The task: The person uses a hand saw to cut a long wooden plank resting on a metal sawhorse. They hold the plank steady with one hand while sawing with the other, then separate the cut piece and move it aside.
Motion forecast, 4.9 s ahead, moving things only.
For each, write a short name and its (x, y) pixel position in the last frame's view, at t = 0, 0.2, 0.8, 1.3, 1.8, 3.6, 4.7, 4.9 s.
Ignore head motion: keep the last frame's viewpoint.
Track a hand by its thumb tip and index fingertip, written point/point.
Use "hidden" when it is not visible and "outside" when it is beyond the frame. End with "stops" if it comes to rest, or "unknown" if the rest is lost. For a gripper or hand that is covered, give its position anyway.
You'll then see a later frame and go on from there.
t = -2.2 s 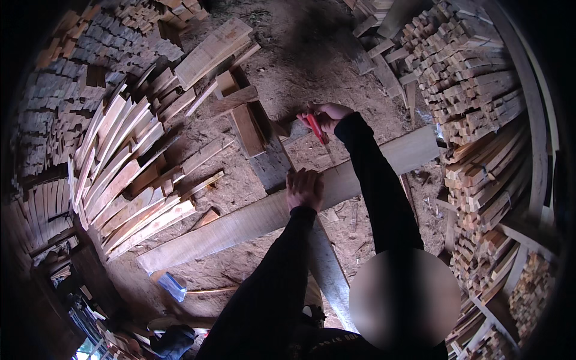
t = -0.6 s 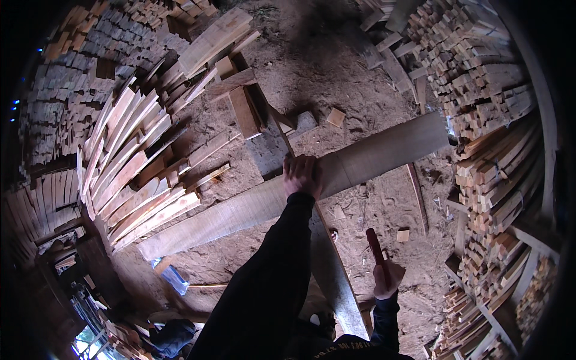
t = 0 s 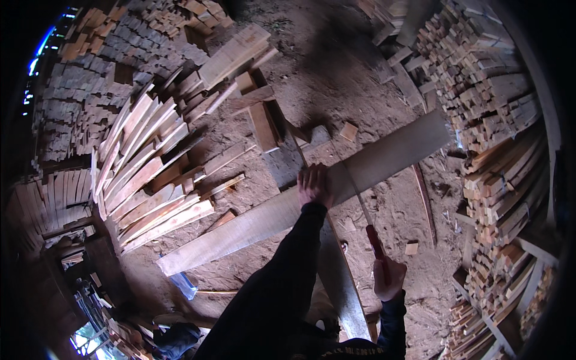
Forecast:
hand saw with red handle: (364, 211) (365, 213) (366, 226) (370, 237) (354, 193) (381, 128) (369, 218) (371, 228)
long wide wooden plank: (306, 196) (304, 199) (297, 208) (303, 206) (306, 204) (313, 206) stops
left hand: (327, 177)/(325, 167) (327, 180)/(326, 168) (345, 189)/(340, 182) (344, 192)/(339, 183) (343, 187)/(337, 182) (351, 187)/(346, 183) (343, 181)/(337, 180) (343, 181)/(337, 181)
right hand: (377, 261)/(377, 266) (377, 259)/(377, 268) (364, 283)/(371, 289) (368, 277)/(371, 266) (352, 237)/(354, 243) (388, 89)/(386, 89) (375, 262)/(376, 267) (375, 270)/(376, 271)

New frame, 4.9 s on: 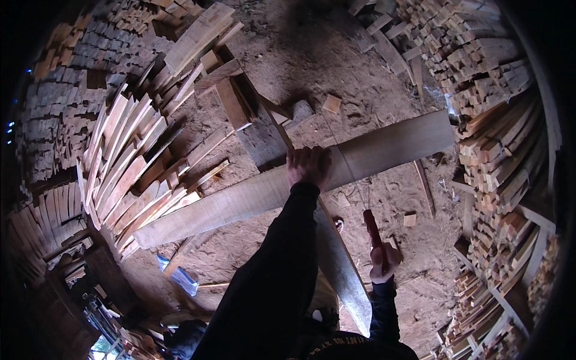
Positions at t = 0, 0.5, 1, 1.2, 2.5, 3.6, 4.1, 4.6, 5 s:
hand saw with red handle: (364, 202) (361, 189) (349, 163) (341, 165) (348, 175) (341, 109) (347, 57) (410, 177) (396, 253)
long wide wooden plank: (299, 182) (288, 184) (287, 185) (283, 187) (292, 183) (298, 181) (289, 182) (294, 183) (288, 183)
right hand: (374, 249)/(375, 250) (378, 239)/(378, 248) (372, 209)/(378, 226) (363, 206)/(369, 227) (354, 223)/(357, 225) (341, 80)/(325, 89) (364, 35)/(366, 42) (396, 237)/(395, 249) (394, 268)/(402, 257)

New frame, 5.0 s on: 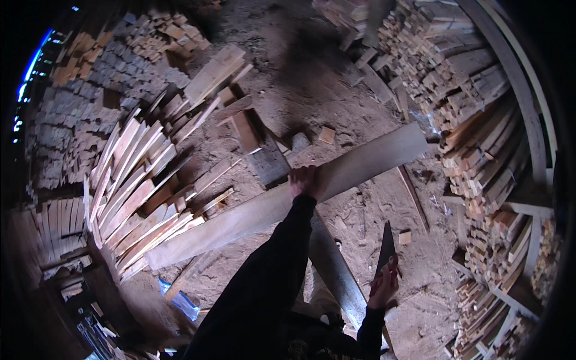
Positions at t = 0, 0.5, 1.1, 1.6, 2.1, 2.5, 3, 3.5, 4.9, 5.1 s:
hand saw with red handle: (386, 254) hidden hidden hidden (349, 198) (360, 218) (360, 230) (353, 254) (310, 229) (323, 254)
long wide wooden plank: (290, 199) (291, 202) (279, 216) (286, 197) (272, 213) (217, 226) (162, 188) (194, 165) (204, 168) (204, 168)
left hand: (322, 173)/(315, 170) (333, 175)/(327, 170) (255, 214)/(250, 213) (238, 224)/(234, 231) (216, 246)/(215, 252) (170, 259)/(168, 256) (145, 230)/(158, 232) (179, 196)/(191, 202) (157, 187)/(165, 184) (151, 160)/(165, 160)
right hand: (386, 267)/(392, 258) (364, 183)/(365, 183) (369, 180)/(369, 178) (345, 164)/(349, 158) (342, 190)/(350, 176) (374, 217)/(371, 212) (377, 238)/(370, 241) (368, 265)/(365, 260) (284, 249)/(296, 247) (286, 263)/(305, 271)

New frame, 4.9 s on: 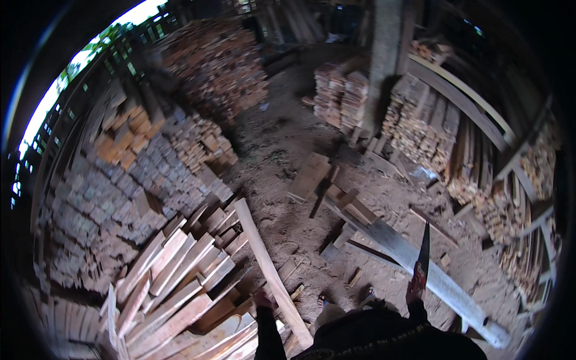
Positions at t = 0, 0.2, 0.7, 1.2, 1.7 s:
hand saw with red handle: (422, 259) (436, 268) (455, 259) (445, 260) (453, 254)
left hand: (254, 292)/(263, 288) (257, 263)/(270, 261) (360, 274)/(358, 279) (349, 302)/(344, 308) (373, 297)/(369, 300)
right hand: (410, 284)/(418, 277) (417, 291)/(430, 287) (428, 272)/(437, 269) (433, 271)/(437, 269) (435, 265)/(445, 256)

